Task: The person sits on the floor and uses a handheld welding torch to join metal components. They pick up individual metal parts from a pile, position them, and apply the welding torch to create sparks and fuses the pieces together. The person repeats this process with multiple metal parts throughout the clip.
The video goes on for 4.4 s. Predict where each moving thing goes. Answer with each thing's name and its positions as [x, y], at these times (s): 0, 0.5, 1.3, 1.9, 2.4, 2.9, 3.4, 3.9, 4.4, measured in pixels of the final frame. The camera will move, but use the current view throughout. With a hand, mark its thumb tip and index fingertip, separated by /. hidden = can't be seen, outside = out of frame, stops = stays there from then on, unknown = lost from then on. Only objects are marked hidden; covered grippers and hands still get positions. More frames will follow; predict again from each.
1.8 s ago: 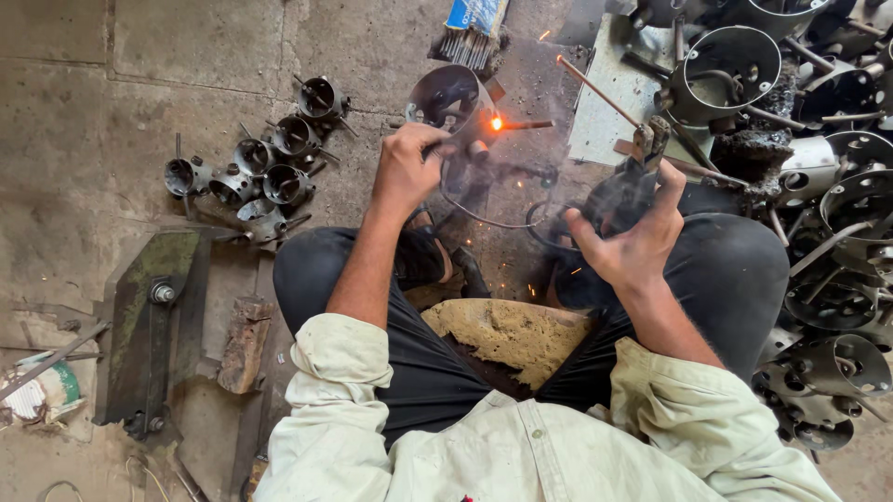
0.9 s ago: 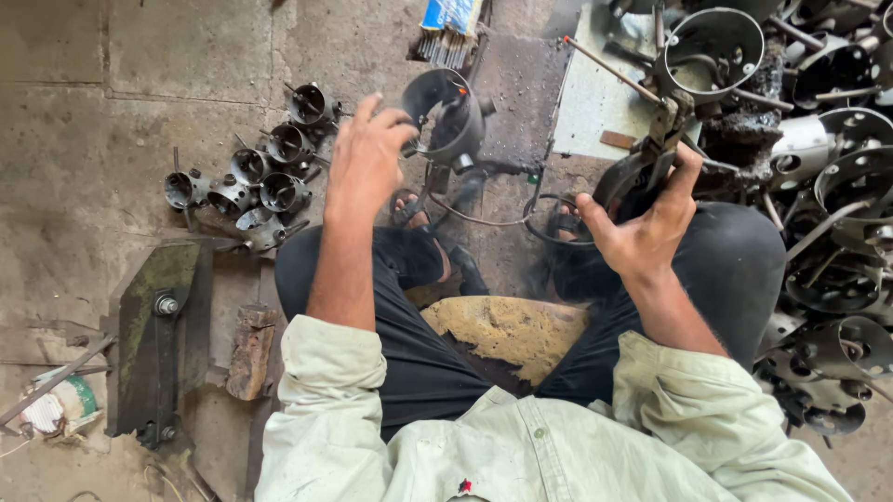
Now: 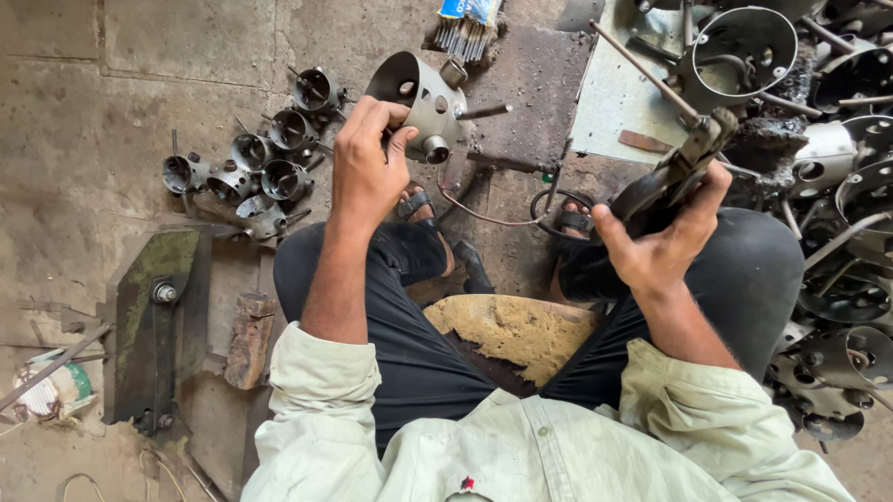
welding electrode holder: [673, 176] [604, 234] [562, 224] [541, 216] [536, 211] stops
perforated metal ring with rods: [416, 106] [420, 84] [437, 121] [425, 121] stops
left hand: [412, 126]/[403, 115] [420, 127]/[406, 129] [428, 114]/[422, 105] [414, 113]/[410, 106] stops
right hand: [597, 202]/[686, 165] [555, 247]/[632, 199] [534, 246]/[582, 187] [518, 243]/[555, 178] [513, 239]/[548, 174] [508, 235]/[545, 173] [505, 233]/[541, 169] [513, 229]/[558, 168] [511, 228]/[552, 168]

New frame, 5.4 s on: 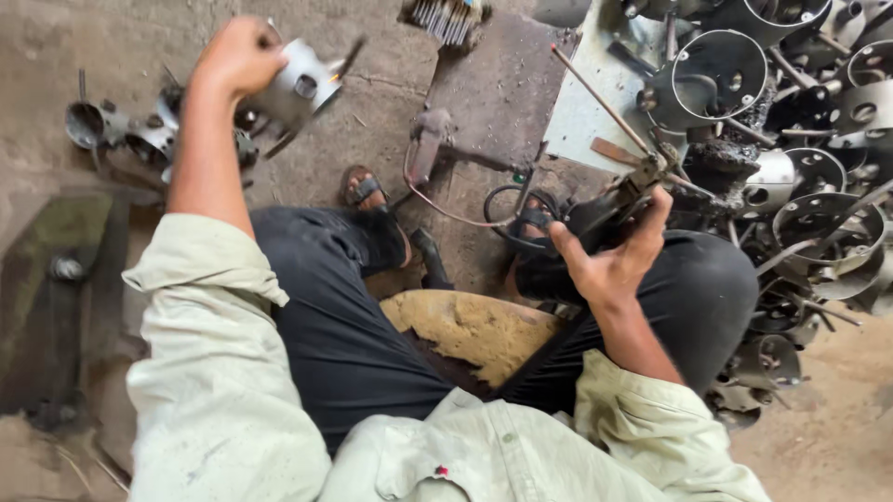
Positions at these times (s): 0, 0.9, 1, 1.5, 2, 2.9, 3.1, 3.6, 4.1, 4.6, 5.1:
welding electrode holder: [621, 204] [804, 212] [807, 211] [796, 212] [788, 202] [627, 192] [616, 192] [622, 191] [608, 192] [574, 195] [557, 196]
perforated metal ring with rods: [296, 86] outside stops
perforated metal ring with rods: hidden outside outside outside [750, 8] [468, 80] [469, 76] [467, 71] [467, 67] stops
left hand: [283, 60]/[277, 54] outside [544, 15]/outside outside [683, 12]/outside [473, 118]/[468, 70] [478, 118]/[472, 65] [512, 121]/[473, 78] [511, 113]/[475, 72] stops
right hand: [560, 222]/[639, 185] [765, 213]/[821, 190] [778, 208]/[822, 190] [756, 211]/[811, 188] [740, 204]/[797, 178] [562, 214]/[641, 172] [556, 217]/[630, 174] [556, 213]/[635, 174] [552, 212]/[625, 171] [534, 219]/[595, 169] [525, 224]/[579, 162]

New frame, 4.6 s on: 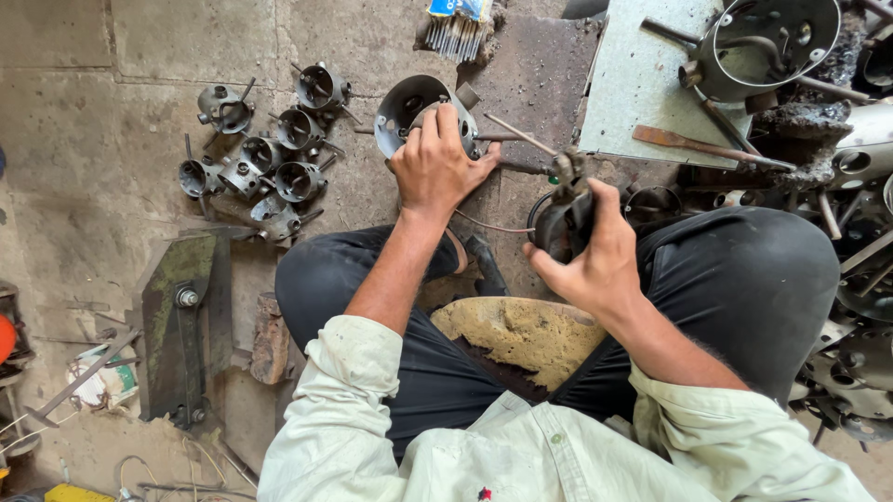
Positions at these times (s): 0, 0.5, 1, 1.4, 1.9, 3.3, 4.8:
welding electrode holder: [565, 215] [551, 217] [550, 216] [550, 216] [550, 213] [589, 188] [544, 218]
left hand: [496, 137]/[447, 114] [497, 138]/[448, 109] [495, 137]/[453, 108] [494, 139]/[449, 114] [495, 139]/[448, 113] [496, 136]/[455, 110] [416, 150]/[426, 136]
right hand: [531, 246]/[580, 186] [525, 251]/[565, 180] [523, 247]/[562, 181] [526, 248]/[566, 180] [525, 248]/[562, 178] [548, 224]/[603, 163] [523, 251]/[555, 181]

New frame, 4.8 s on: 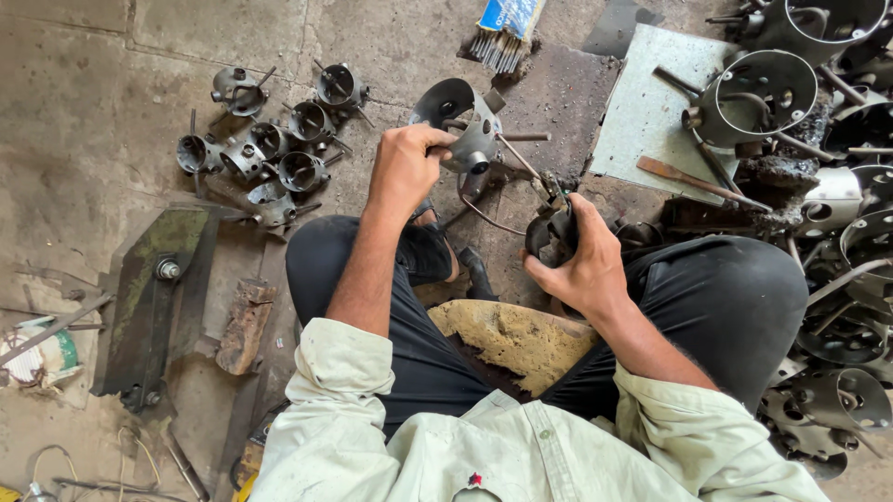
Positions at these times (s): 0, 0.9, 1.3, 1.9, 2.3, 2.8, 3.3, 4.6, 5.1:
welding electrode holder: [555, 227] [551, 224] [559, 228] [548, 236] [547, 235] [547, 235] [572, 220] [658, 189] [693, 183]
perforated metal ring with rods: [458, 124] [457, 124] [460, 124] [458, 125] [459, 125] [460, 123] [459, 126] [491, 131] [495, 147]
left hand: [441, 147]/[452, 134] [435, 153]/[454, 130] [443, 148]/[457, 133] [444, 148]/[455, 136] [446, 149]/[458, 136] [441, 149]/[456, 137] [449, 149]/[457, 136] [441, 158]/[470, 140] [489, 167]/[486, 146]
right hand: [530, 257]/[571, 194] [526, 257]/[559, 198] [532, 249]/[574, 195] [530, 262]/[560, 199] [529, 262]/[559, 200] [528, 262]/[556, 203] [538, 243]/[590, 193] [596, 208]/[673, 164] [620, 194]/[703, 167]

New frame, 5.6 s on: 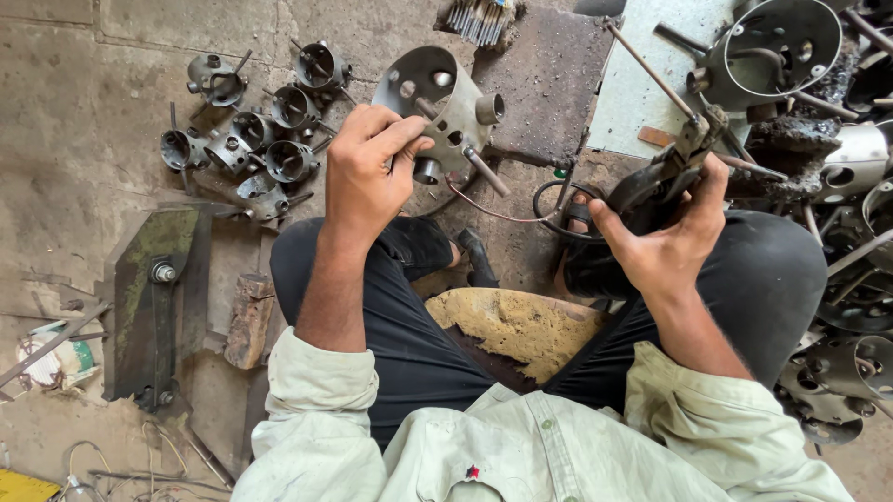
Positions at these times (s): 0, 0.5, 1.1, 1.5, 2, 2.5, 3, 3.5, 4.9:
welding electrode holder: [667, 176] [670, 176] [568, 208] [546, 203] [543, 203] [542, 199] [543, 196] [541, 197] [740, 177]
perforated metal ring with rods: [433, 109] [438, 105] [418, 104] [411, 105] [408, 107] [407, 107] [406, 105] [404, 107] [219, 140]
left hand: [429, 140]/[422, 121] [419, 144]/[414, 126] [448, 125]/[439, 131] [446, 134]/[435, 147] [447, 136]/[437, 149] [448, 135]/[439, 144] [447, 137]/[440, 135] [449, 136]/[440, 141] [204, 113]/[185, 118]
right hand: [596, 200]/[678, 161] [599, 214]/[675, 162] [539, 242]/[586, 168] [524, 242]/[562, 165] [518, 237]/[556, 163] [518, 235]/[554, 158] [513, 229]/[556, 155] [512, 233]/[556, 155] [707, 172]/[771, 128]

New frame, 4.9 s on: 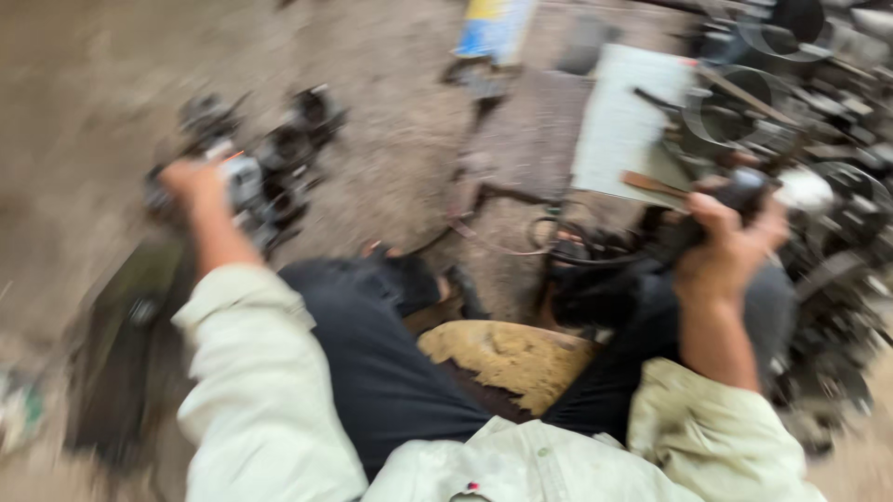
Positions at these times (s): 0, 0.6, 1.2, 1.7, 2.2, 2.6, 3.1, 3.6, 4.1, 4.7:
welding electrode holder: [726, 202] [760, 210] [756, 207] [732, 197] [725, 192] [725, 191] [723, 193] [722, 192] [711, 191] [562, 227]
perforated metal ring with rods: [237, 184] [325, 164] stops
perforated metal ring with rods: [726, 112] [726, 112] [656, 90] [504, 132] [518, 159] [484, 165] [503, 172] [505, 174] [450, 158] [432, 149]
left hand: [221, 161]/[202, 165] [542, 140]/[566, 110] [608, 111]/[612, 105] [452, 176]/[462, 170] [458, 211]/[468, 210] [476, 186]/[469, 179] [495, 193]/[510, 170] [480, 214]/[478, 206] [450, 174]/[430, 183] [456, 162]/[443, 164]
right hand: [698, 198]/[746, 162] [787, 201]/[785, 174] [784, 199]/[793, 172] [735, 195]/[761, 157] [713, 201]/[747, 149] [707, 203]/[744, 150] [703, 202]/[740, 147] [706, 199]/[741, 149] [680, 209]/[720, 158] [531, 255]/[574, 190]

